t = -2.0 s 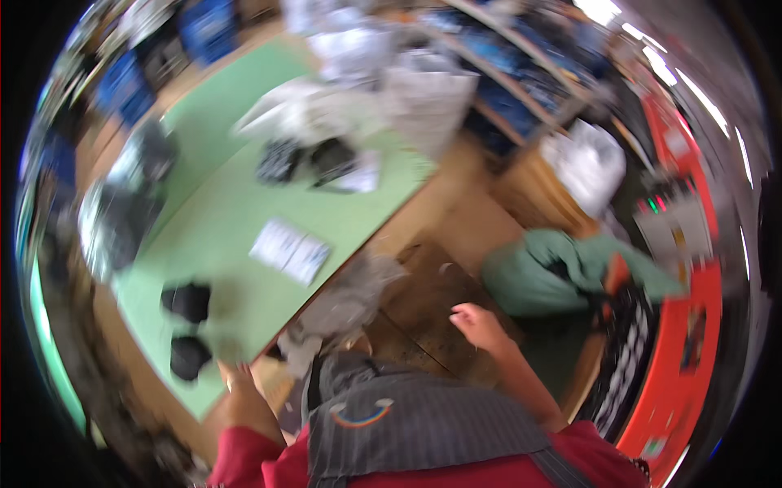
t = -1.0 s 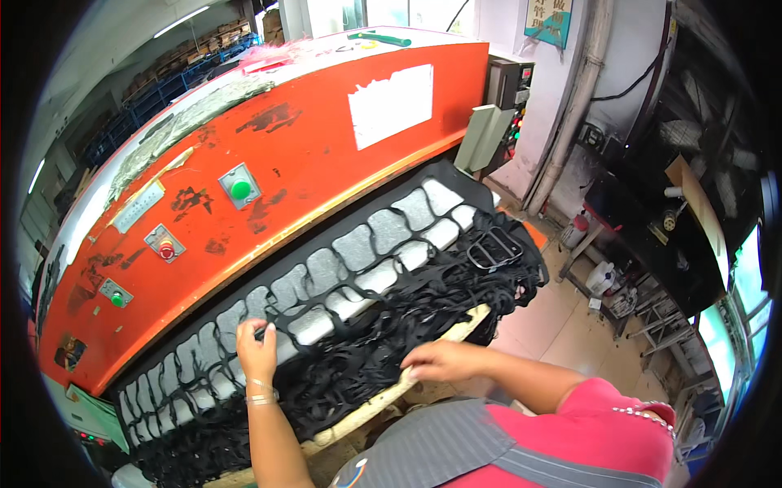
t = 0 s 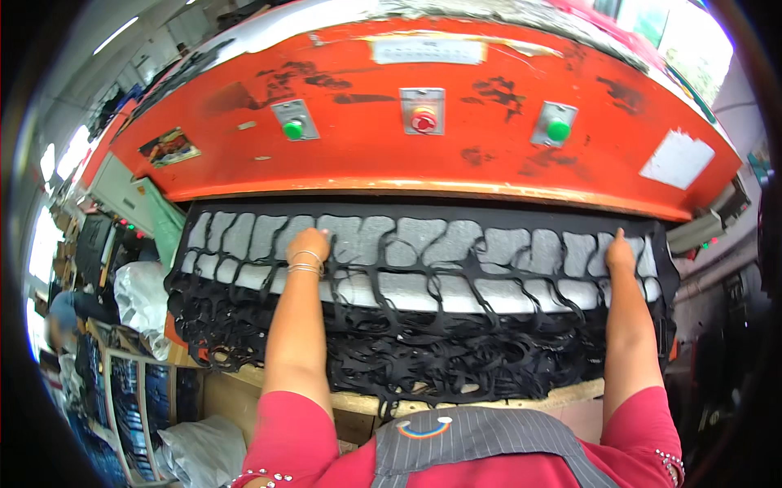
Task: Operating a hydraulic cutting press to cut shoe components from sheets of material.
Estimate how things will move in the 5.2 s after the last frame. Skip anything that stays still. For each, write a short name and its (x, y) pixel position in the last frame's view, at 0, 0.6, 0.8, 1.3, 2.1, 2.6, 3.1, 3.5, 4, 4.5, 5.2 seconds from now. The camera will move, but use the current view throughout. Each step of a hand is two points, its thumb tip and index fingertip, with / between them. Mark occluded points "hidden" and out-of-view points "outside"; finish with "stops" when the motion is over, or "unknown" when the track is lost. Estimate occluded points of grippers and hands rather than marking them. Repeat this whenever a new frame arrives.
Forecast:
black fabric sheet with cut-out scrap: (415, 262) (445, 272) (451, 278) (508, 274) (512, 265) (505, 272) (261, 284) stops
metal cutting die: (646, 320) (646, 320) (646, 320) (646, 320) (646, 320) (648, 337) (599, 353) outside outside (248, 429) (206, 419)
white shoe pattern piece: hidden hidden hidden hidden hidden hidden hidden (284, 23) (279, 13) (203, 393) (177, 394)
left hand: (325, 232)/(312, 239) (301, 281)/(294, 291) (303, 292)/(296, 300) (343, 261)/(332, 241) (635, 323)/(642, 305) (643, 356)/(653, 329) (613, 375)/(595, 332) outside outside (216, 428)/(225, 404) (174, 410)/(180, 385)
right hand: (616, 236)/(620, 233) (616, 284)/(621, 268) (619, 292)/(625, 274) (639, 257)/(644, 251) (651, 256)/(649, 243) (678, 238)/(682, 229) (635, 67)/(623, 42) (331, 89)/(323, 30) (285, 25)/(287, 24) (238, 369)/(242, 361) (216, 403)/(192, 383)

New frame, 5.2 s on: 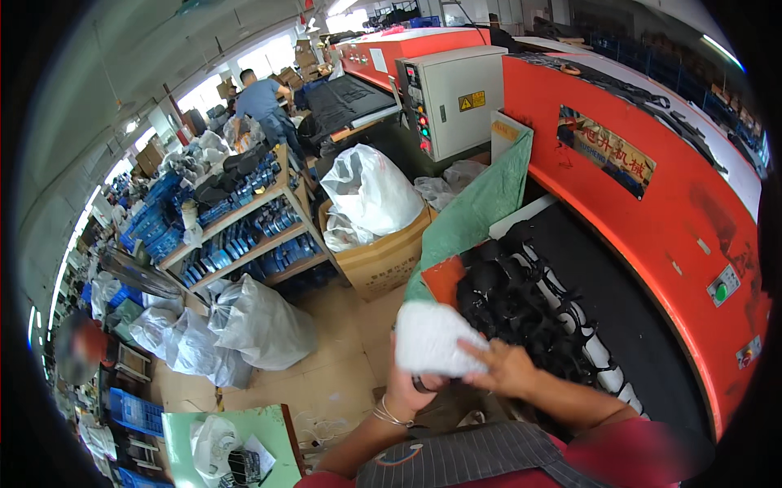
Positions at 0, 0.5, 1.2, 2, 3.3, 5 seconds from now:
metal cutting die: (425, 381) (415, 339) (401, 287) (567, 316) (546, 234) hidden
white shoe pattern piece: (434, 339) (417, 297) (422, 249) (755, 216) hidden hidden
left hand: (390, 336)/(430, 325) (386, 276)/(421, 271) (367, 250)/(400, 252) (556, 332)/(576, 294) (508, 229)/(514, 219) (700, 375)/(694, 371)
right hand: (464, 382)/(459, 344) (435, 347)/(442, 313) (426, 294)/(443, 272) (757, 264)/(752, 258) (554, 227)/(559, 234) unknown

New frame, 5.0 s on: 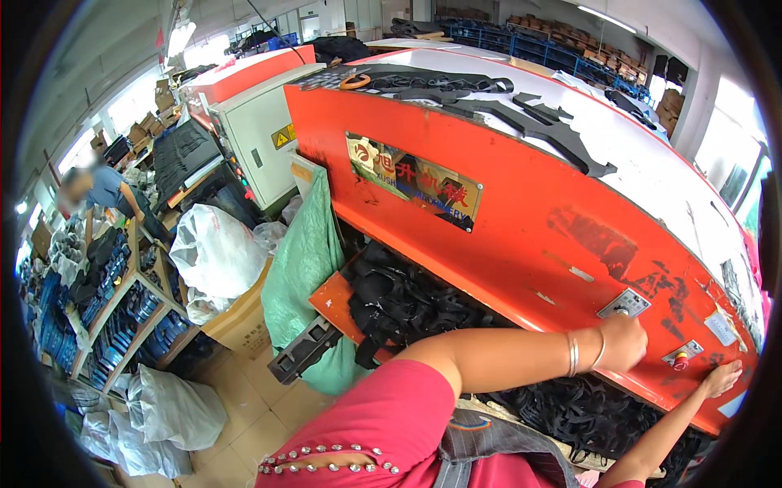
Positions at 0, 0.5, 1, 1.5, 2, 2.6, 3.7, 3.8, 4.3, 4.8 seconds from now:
metal cutting die: hidden hidden hidden (420, 243) (415, 268) (409, 258) (396, 239) (394, 234) hidden hidden
sliding press table with padded handle: (525, 433) (508, 419) (505, 411) (515, 438) (523, 462) stops
left hand: (632, 362)/(624, 358) (471, 370)/(457, 371) (466, 374)/(457, 374) (400, 353)/(404, 356) (359, 295)/(364, 295) (373, 263)/(372, 258) (372, 248)/(367, 243) (371, 248)/(366, 242) (384, 267)/(371, 249) (571, 378)/(583, 355)

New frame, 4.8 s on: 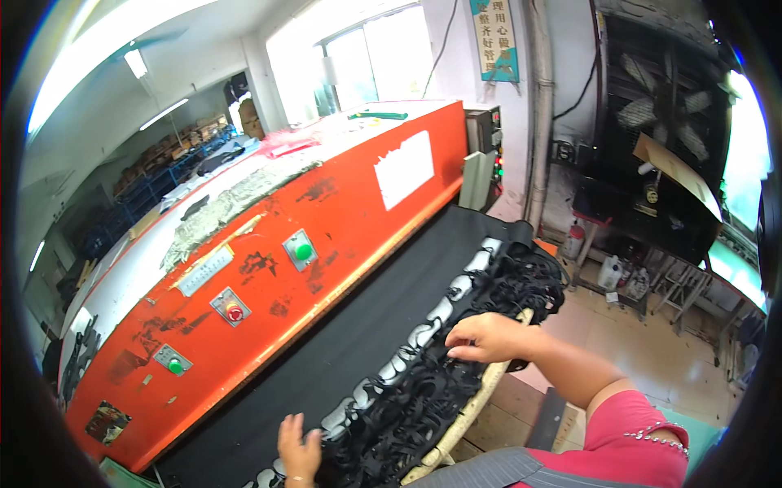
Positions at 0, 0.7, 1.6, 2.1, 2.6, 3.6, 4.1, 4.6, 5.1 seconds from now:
metal cutting die: hidden hidden outside outside outside outside (224, 480) (223, 480) (230, 480)
green hammer: (381, 116) (381, 116) (228, 315) (164, 481) outside outside outside (153, 440) (96, 364)
left hand: (318, 436)/(299, 417) (450, 423)/(422, 414) outside outside outside outside outside outside outside
right hand: (453, 356)/(451, 345) (436, 72)/(434, 57) (309, 145)/(294, 133) outside outside outside outside (78, 367)/(78, 375) outside/(196, 487)

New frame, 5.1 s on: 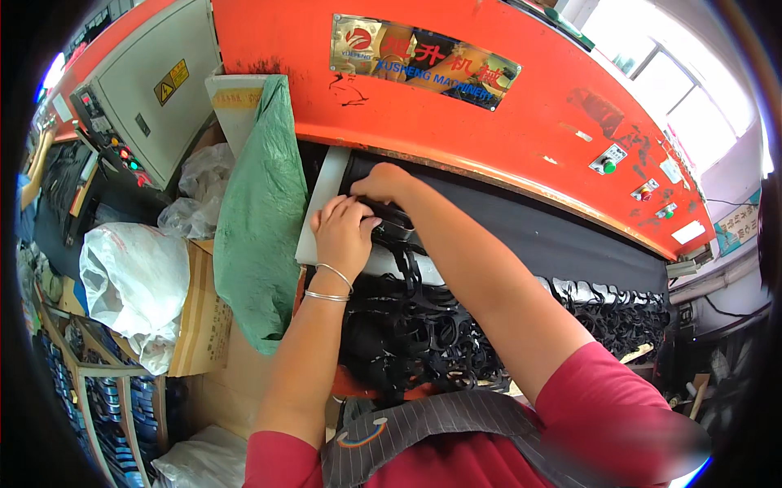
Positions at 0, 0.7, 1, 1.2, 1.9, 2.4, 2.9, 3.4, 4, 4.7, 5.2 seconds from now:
metal cutting die: (391, 220) (438, 226) (439, 225) (432, 227) (431, 211) (475, 232) (475, 231) (420, 214) (424, 216) hidden hidden
stack of black cut shoe pieces: hidden (382, 202) (382, 202) (382, 202) (382, 202) (379, 218) (383, 219) (375, 213) (322, 318) (490, 345) (474, 344)
left hand: (373, 225)/(363, 214) (404, 253)/(403, 238) (415, 251)/(408, 229) (410, 255)/(405, 226) (421, 214)/(417, 194) (374, 211)/(376, 184) (377, 209)/(374, 192) (374, 210)/(368, 181) (316, 327)/(312, 288) (499, 305)/(497, 293) (652, 244)/(641, 244)
right hand: (357, 196)/(371, 200) (441, 266)/(453, 249) (449, 261)/(456, 249) (439, 262)/(451, 249) (457, 214)/(459, 219) (477, 270)/(481, 258) (475, 266)/(493, 237) (425, 255)/(438, 219) (426, 257)/(441, 223) (609, 248)/(626, 223) (705, 247)/(710, 251)

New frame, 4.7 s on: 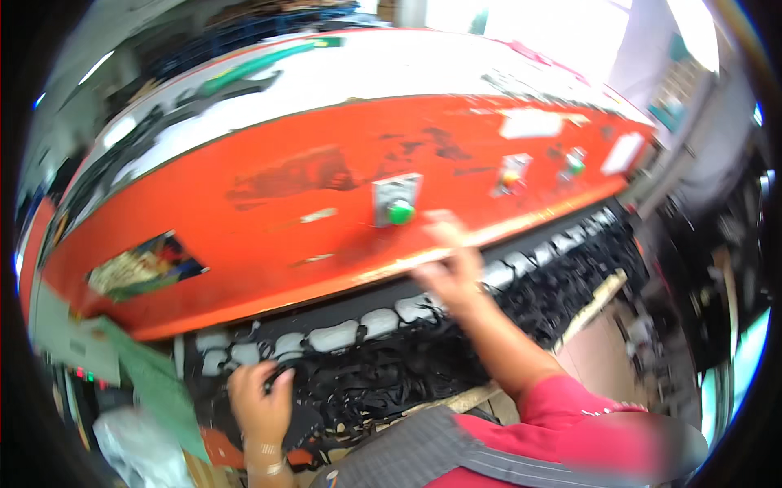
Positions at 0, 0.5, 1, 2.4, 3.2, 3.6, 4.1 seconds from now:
metal cutting die: hidden hidden hidden (272, 322) (284, 280) (306, 311) (304, 315)
sliding press table with padded handle: (470, 396) (470, 396) (433, 413) (443, 429) (443, 429) (443, 429) (457, 422)
left hand: (291, 380)/(274, 372) (495, 223)/(480, 233) (399, 407)/(390, 414) (278, 348)/(273, 347) (292, 353)/(293, 337) (286, 355)/(288, 340) (282, 354)/(285, 338)
right hand: (413, 272)/(427, 227) (636, 149)/(649, 146) (450, 429)/(434, 399) (265, 321)/(252, 316) (287, 272)/(291, 257) (321, 346)/(321, 303) (319, 345)/(323, 313)

